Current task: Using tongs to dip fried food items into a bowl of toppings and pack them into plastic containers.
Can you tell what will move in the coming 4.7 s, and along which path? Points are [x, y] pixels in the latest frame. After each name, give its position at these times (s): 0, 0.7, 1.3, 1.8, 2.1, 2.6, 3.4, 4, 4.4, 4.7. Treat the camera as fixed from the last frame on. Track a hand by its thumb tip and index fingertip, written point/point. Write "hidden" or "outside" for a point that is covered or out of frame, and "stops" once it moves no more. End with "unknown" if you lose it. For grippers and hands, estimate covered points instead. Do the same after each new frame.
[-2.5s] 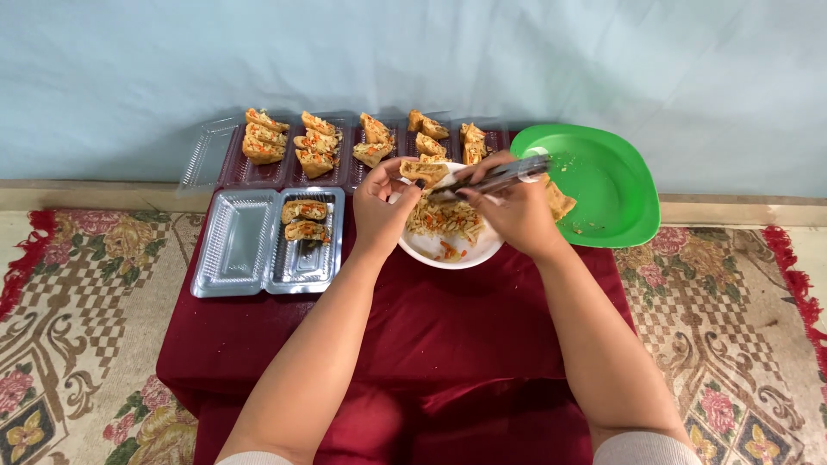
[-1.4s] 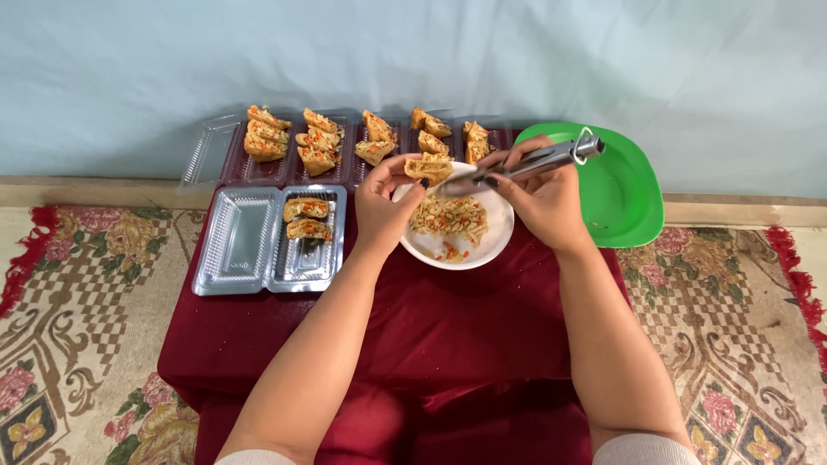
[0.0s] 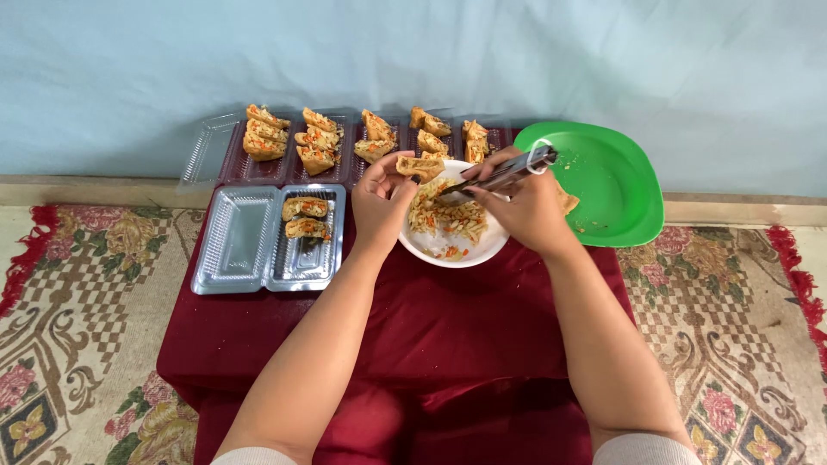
metal tongs: [498, 174] [517, 167] [490, 178] [556, 145] [541, 151] [555, 147] [511, 169] [517, 168] [518, 167] [506, 169]
fried tofu pocket: [420, 167] [421, 164] [422, 165] [430, 170] [437, 178] [439, 179] [424, 167] stops
left hand: [413, 188]/[412, 154] [416, 187]/[413, 153] [419, 186]/[414, 154] [422, 189]/[416, 150] [431, 195]/[426, 162] [432, 199]/[427, 165] [417, 188]/[410, 155] stops
right hand: [468, 188]/[485, 180] [482, 176]/[503, 167] [460, 191]/[478, 182] [541, 138]/[563, 137] [529, 145]/[551, 140] [537, 146]/[563, 139] [477, 181]/[497, 171] [482, 178]/[505, 165] [483, 176]/[506, 165] [474, 182]/[492, 174]

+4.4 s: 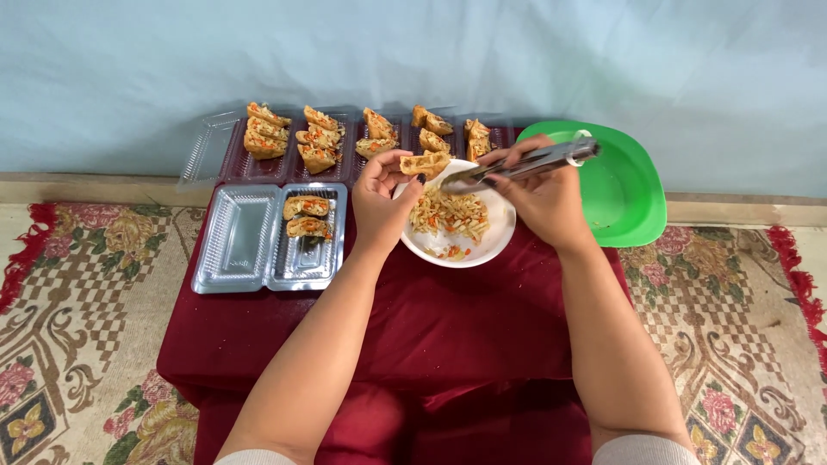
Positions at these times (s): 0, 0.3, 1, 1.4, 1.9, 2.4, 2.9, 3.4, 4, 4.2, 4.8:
metal tongs: [521, 167] [509, 168] [561, 144] [550, 149] [558, 148] [566, 144] [497, 178] [517, 168] [512, 174] [499, 176] [520, 165]
fried tofu pocket: [424, 164] [421, 162] [430, 171] [439, 179] [441, 180] [439, 179] [416, 161] [425, 166] [450, 144] [451, 123] [434, 159]
left hand: [418, 184]/[408, 156] [414, 184]/[406, 154] [422, 191]/[419, 149] [434, 197]/[431, 159] [437, 200]/[433, 163] [440, 194]/[429, 165] [412, 182]/[406, 152] [420, 185]/[415, 158] [443, 163]/[440, 133] [445, 148]/[443, 117] [431, 182]/[426, 153]
right hand: [486, 175]/[509, 164] [477, 181]/[495, 173] [545, 139]/[570, 139] [538, 143]/[559, 136] [546, 143]/[568, 137] [556, 138]/[577, 134] [466, 190]/[484, 180] [484, 176]/[504, 167] [477, 186]/[499, 170] [471, 195]/[486, 183] [468, 186]/[488, 174]

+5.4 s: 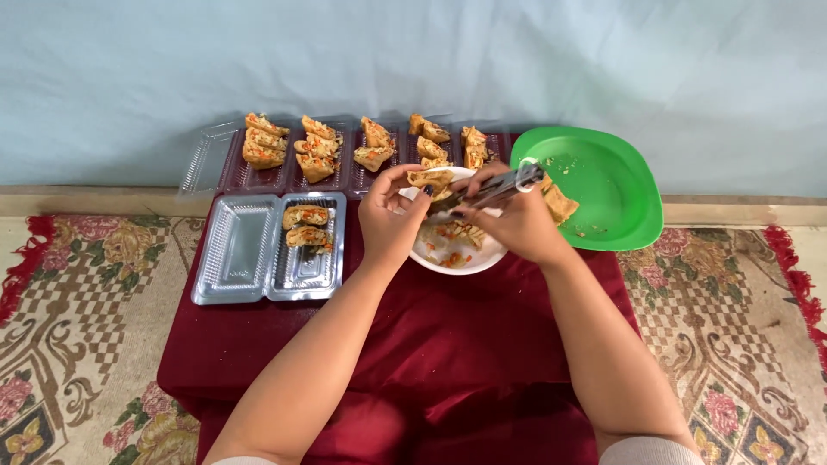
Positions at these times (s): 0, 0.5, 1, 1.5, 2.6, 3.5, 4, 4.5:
metal tongs: [488, 191] [513, 175] [533, 166] [521, 174] [533, 163] [547, 158] [513, 173] [506, 179]
right hand: [455, 214]/[471, 197] [479, 191]/[499, 178] [503, 172]/[528, 162] [489, 184]/[511, 175] [516, 159]/[540, 153] [527, 156]/[556, 149] [483, 182]/[504, 171] [478, 193]/[493, 181]

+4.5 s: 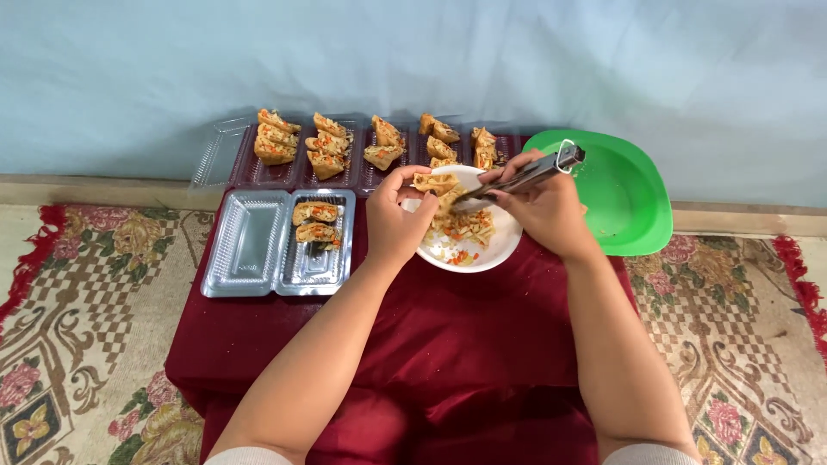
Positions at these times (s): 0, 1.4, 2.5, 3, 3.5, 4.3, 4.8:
metal tongs: [517, 180] [525, 176] [567, 158] [566, 157] [545, 167] [524, 176] [518, 186]
fried tofu pocket: [434, 182] [433, 177] [447, 183] [451, 187] [448, 195] [428, 167] [432, 171]
left hand: [429, 202]/[430, 172] [425, 198]/[425, 162] [442, 200]/[437, 163] [446, 203]/[443, 166] [449, 208]/[450, 175] [423, 186]/[414, 150] [429, 187]/[420, 154]
right hand: [489, 193]/[504, 182] [495, 185]/[513, 176] [556, 154]/[580, 148] [551, 157]/[576, 151] [522, 170]/[551, 160] [494, 185]/[513, 173] [489, 201]/[508, 180]

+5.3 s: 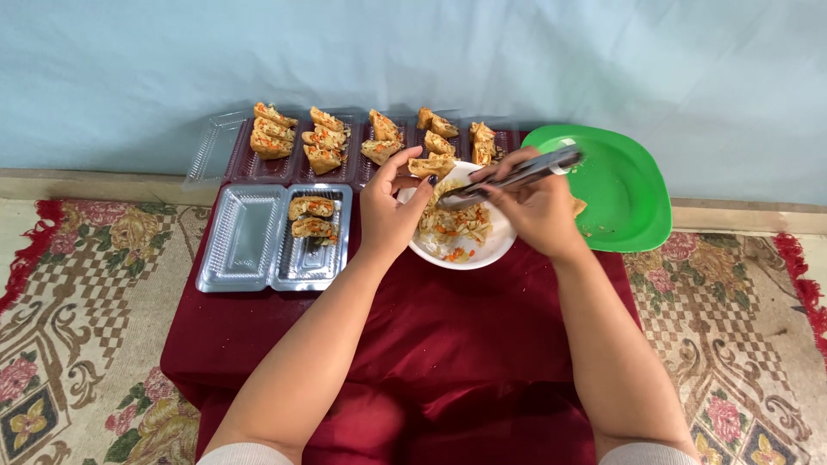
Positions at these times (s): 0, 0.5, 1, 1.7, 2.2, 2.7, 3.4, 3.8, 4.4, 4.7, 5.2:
metal tongs: [510, 180] [499, 182] [501, 182] [491, 189] [509, 174] [567, 148] [549, 154] [558, 151] [504, 179] [521, 170] [511, 174]
fried tofu pocket: [430, 165] [430, 165] [428, 163] [430, 165] [429, 163] [438, 170] [449, 183] [452, 186] [429, 164] stops
left hand: [430, 182]/[420, 148] [428, 183]/[419, 147] [428, 181]/[418, 147] [430, 182]/[419, 148] [428, 182]/[417, 148] [434, 190]/[427, 152] [446, 201]/[444, 162] [452, 203]/[448, 165] [423, 181]/[417, 143] [425, 183]/[420, 147] [425, 183]/[420, 150]
right hand: [479, 189]/[500, 179] [472, 195]/[491, 183] [474, 196]/[493, 184] [463, 199]/[480, 185] [477, 183]/[492, 174] [565, 139]/[585, 138] [537, 149]/[560, 143] [549, 145]/[570, 138] [469, 190]/[491, 176] [491, 174]/[515, 166] [476, 181]/[499, 173]

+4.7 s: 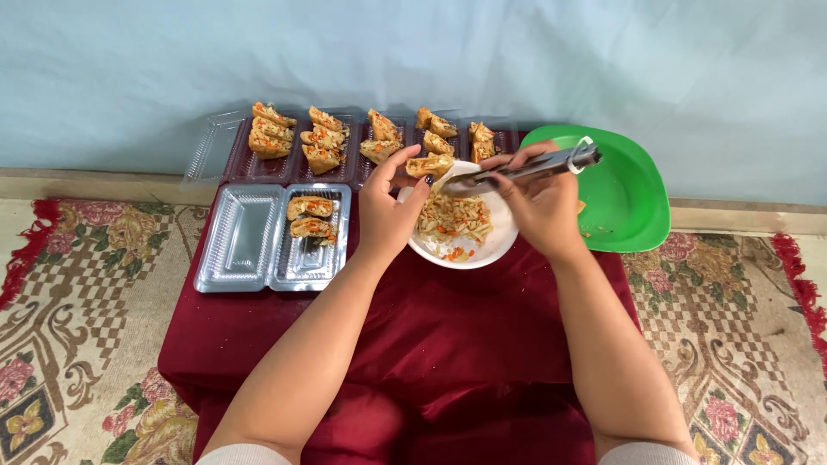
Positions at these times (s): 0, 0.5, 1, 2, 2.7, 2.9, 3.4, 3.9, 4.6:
metal tongs: [521, 171] [511, 175] [489, 187] [571, 146] [548, 156] [565, 149] [572, 147] [513, 175] [492, 185]
fried tofu pocket: [429, 165] [429, 167] [429, 166] [436, 173] [452, 187] [452, 186] [429, 168] stops
left hand: [425, 183]/[419, 147] [425, 184]/[420, 150] [425, 187]/[420, 150] [431, 189]/[426, 150] [449, 202]/[446, 163] [448, 204]/[446, 166] [425, 187]/[417, 149] stops
right hand: [491, 175]/[514, 167] [475, 182]/[499, 174] [464, 194]/[485, 183] [574, 136]/[592, 136] [541, 150]/[559, 143] [562, 146]/[579, 141] [561, 139]/[580, 137] [486, 181]/[507, 173] [465, 199]/[481, 182]

